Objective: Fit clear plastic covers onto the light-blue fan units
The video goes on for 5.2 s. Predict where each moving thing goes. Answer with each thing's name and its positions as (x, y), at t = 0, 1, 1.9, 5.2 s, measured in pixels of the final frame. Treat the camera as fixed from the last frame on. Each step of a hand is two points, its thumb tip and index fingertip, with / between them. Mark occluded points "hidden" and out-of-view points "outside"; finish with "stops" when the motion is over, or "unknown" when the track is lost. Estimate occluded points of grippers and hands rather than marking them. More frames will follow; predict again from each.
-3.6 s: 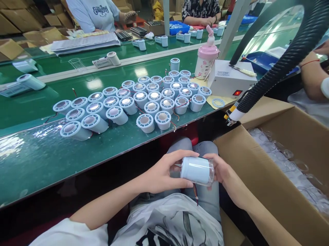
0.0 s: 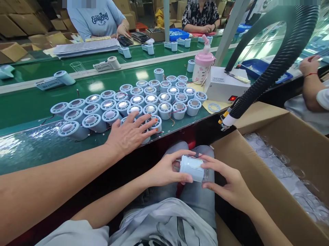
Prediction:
light-blue fan unit: (192, 168) (193, 174) (193, 176) (170, 73)
clear plastic cover: (205, 172) (205, 176) (206, 179) hidden
left hand: (195, 183)/(196, 155) (190, 197)/(199, 159) (190, 197)/(199, 164) unknown
right hand: (203, 185)/(200, 168) (206, 173)/(201, 163) (204, 160)/(197, 186) unknown

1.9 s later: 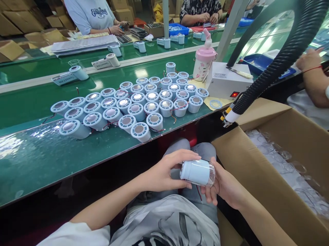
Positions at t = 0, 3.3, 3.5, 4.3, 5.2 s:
light-blue fan unit: (196, 172) (167, 69) stops
light-blue fan unit: (155, 122) hidden hidden (190, 163) (201, 165)
clear plastic cover: hidden hidden (223, 173) (207, 165) (212, 168)

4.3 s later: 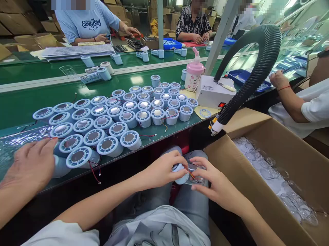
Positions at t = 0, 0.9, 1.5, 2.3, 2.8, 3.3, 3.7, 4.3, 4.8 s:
light-blue fan unit: (180, 173) (189, 175) (197, 163) (115, 171) (106, 185) (137, 186) (136, 189) (134, 194) (134, 195)
clear plastic cover: (196, 174) (200, 178) (207, 169) (185, 186) (167, 199) (157, 194) (153, 194) (151, 203) (152, 206)
left hand: (188, 175)/(189, 170) (189, 191)/(193, 160) (197, 169)/(195, 151) (123, 187)/(118, 153) (122, 197)/(106, 170) (144, 196)/(142, 172) (148, 207)/(140, 175) (145, 211)/(140, 179) (145, 210)/(140, 180)
right hand: (194, 182)/(191, 183) (198, 191)/(196, 168) (203, 177)/(207, 162) unknown

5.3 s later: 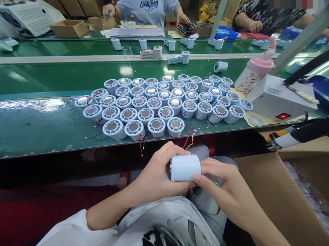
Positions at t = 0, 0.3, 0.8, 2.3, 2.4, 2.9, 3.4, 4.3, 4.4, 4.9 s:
light-blue fan unit: (185, 168) (185, 167) (192, 167) (214, 174) (214, 175) (214, 178) (213, 179) (211, 175) (211, 176) (212, 180)
clear plastic cover: (207, 193) (223, 169) (229, 174) (227, 180) (228, 180) (228, 183) (228, 185) (223, 181) (224, 182) (224, 186)
left hand: (193, 186)/(190, 160) (195, 187)/(190, 157) (198, 150)/(200, 161) (212, 197)/(225, 160) (211, 197)/(225, 160) (208, 201)/(225, 164) (205, 201)/(226, 164) (210, 193)/(215, 160) (211, 192)/(215, 161) (204, 197)/(219, 161)
right hand: (192, 176)/(192, 190) (232, 155)/(221, 164) (226, 184)/(221, 165) (221, 192)/(222, 172) (222, 190)/(223, 171) (226, 182)/(221, 169) (229, 167)/(216, 172) (223, 182)/(224, 169) (222, 187)/(224, 174) (218, 194)/(215, 171)

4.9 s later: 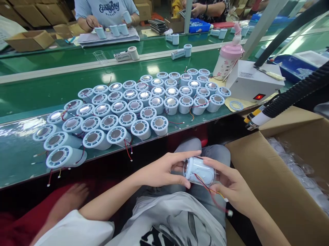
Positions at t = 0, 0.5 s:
light-blue fan unit: (199, 172) (227, 135)
clear plastic cover: (211, 175) (234, 141)
left hand: (192, 189)/(203, 152) (226, 143)/(229, 127)
right hand: (207, 183)/(202, 162) (236, 144)/(230, 133)

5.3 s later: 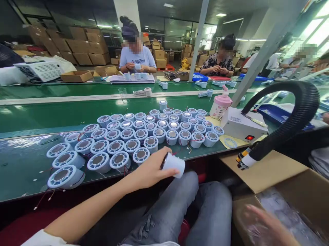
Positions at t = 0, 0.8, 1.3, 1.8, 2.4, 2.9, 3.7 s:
light-blue fan unit: (174, 165) (199, 202) (200, 202) (200, 205) (220, 174) (228, 169) (213, 202)
clear plastic cover: (254, 224) (210, 207) (213, 209) (214, 212) (230, 185) (237, 177) (227, 210)
left hand: (179, 171)/(175, 160) (200, 227)/(207, 192) (200, 223)/(206, 186) (197, 233)/(208, 188) (223, 180)/(223, 164) (229, 177)/(231, 159) (208, 228)/(223, 189)
right hand: (239, 231)/(235, 204) (213, 197)/(214, 215) (210, 225)/(209, 200) (207, 229)/(210, 200) (224, 189)/(231, 180) (229, 182)/(235, 174) (226, 217)/(223, 197)

